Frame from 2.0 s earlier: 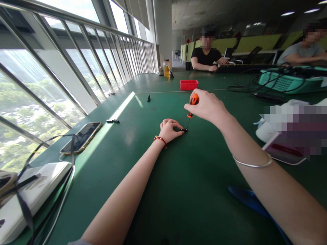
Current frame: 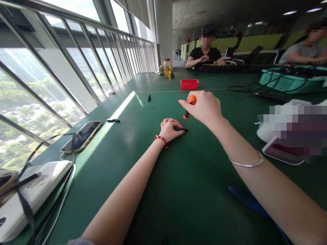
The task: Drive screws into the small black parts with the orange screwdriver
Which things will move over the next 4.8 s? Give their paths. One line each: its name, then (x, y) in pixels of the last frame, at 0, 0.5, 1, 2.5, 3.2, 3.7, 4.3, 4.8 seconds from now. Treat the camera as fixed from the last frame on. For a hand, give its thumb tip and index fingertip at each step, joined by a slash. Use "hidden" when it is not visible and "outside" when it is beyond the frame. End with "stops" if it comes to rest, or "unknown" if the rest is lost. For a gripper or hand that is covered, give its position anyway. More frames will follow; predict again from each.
orange and black screwdriver: (188, 112) (187, 112) (188, 113) (188, 113) (197, 108) (194, 124) (192, 125) (192, 125)
right hand: (182, 103)/(188, 105) (182, 106)/(186, 99) (184, 103)/(188, 106) (182, 104)/(188, 105) (194, 109)/(191, 113) (190, 133)/(191, 129) stops

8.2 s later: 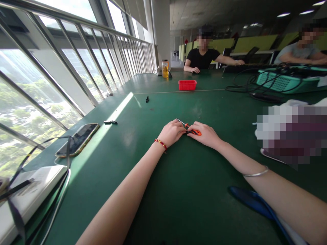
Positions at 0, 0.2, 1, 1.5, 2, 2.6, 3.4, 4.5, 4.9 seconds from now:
orange and black screwdriver: (190, 129) (190, 128) (190, 127) (190, 128) (190, 127) (190, 128) (191, 125) (200, 120) (199, 121)
small black plastic part: (186, 131) (186, 131) (186, 131) (186, 131) (185, 132) (185, 132) (185, 129) (181, 134) (145, 129)
left hand: (185, 131)/(187, 133) (185, 131)/(187, 133) (186, 133)/(186, 133) (185, 131)/(186, 132) (184, 132)/(185, 132) (184, 131)/(187, 132) (184, 130)/(186, 126) (184, 137)/(185, 136) (149, 130)/(149, 130)
right hand: (188, 134)/(188, 133) (188, 134)/(188, 132) (189, 133)/(188, 132) (188, 133)/(188, 132) (188, 134)/(188, 132) (188, 134)/(188, 132) (188, 132)/(187, 129) (197, 124)/(195, 122) (196, 127)/(194, 122)

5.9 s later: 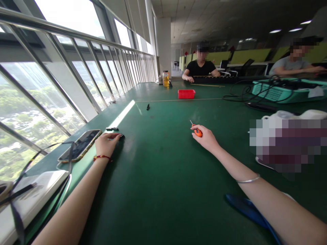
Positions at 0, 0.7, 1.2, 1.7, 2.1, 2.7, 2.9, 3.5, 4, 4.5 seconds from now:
orange and black screwdriver: (196, 131) (196, 130) (196, 130) (200, 124) (204, 122) (199, 123) (198, 123) (194, 122) (188, 118) (188, 119)
small black plastic part: (121, 137) (122, 137) (121, 137) (131, 137) (177, 137) stops
left hand: (120, 135)/(119, 135) (121, 137)/(120, 136) (122, 138)/(120, 136) (133, 138)/(131, 138) (177, 138)/(177, 137) (179, 139)/(179, 137) stops
right hand: (193, 135)/(191, 131) (194, 135)/(191, 132) (193, 134)/(191, 131) (197, 127)/(198, 125) (202, 120)/(208, 123) (195, 121)/(201, 121) (195, 121)/(201, 121) (190, 116)/(196, 120) (184, 113)/(188, 114) (185, 110)/(188, 114)

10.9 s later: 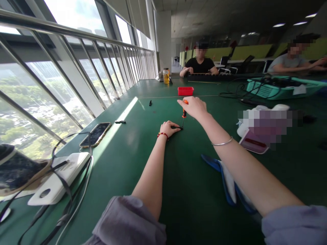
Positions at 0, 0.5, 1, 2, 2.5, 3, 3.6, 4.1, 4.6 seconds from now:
right hand: (180, 102)/(184, 107) (183, 102)/(186, 106) (183, 101)/(186, 104) (185, 96)/(187, 105) (186, 100)/(188, 105) (188, 100)/(187, 103) (186, 98)/(188, 106) (187, 101)/(187, 103) (185, 99)/(187, 106)

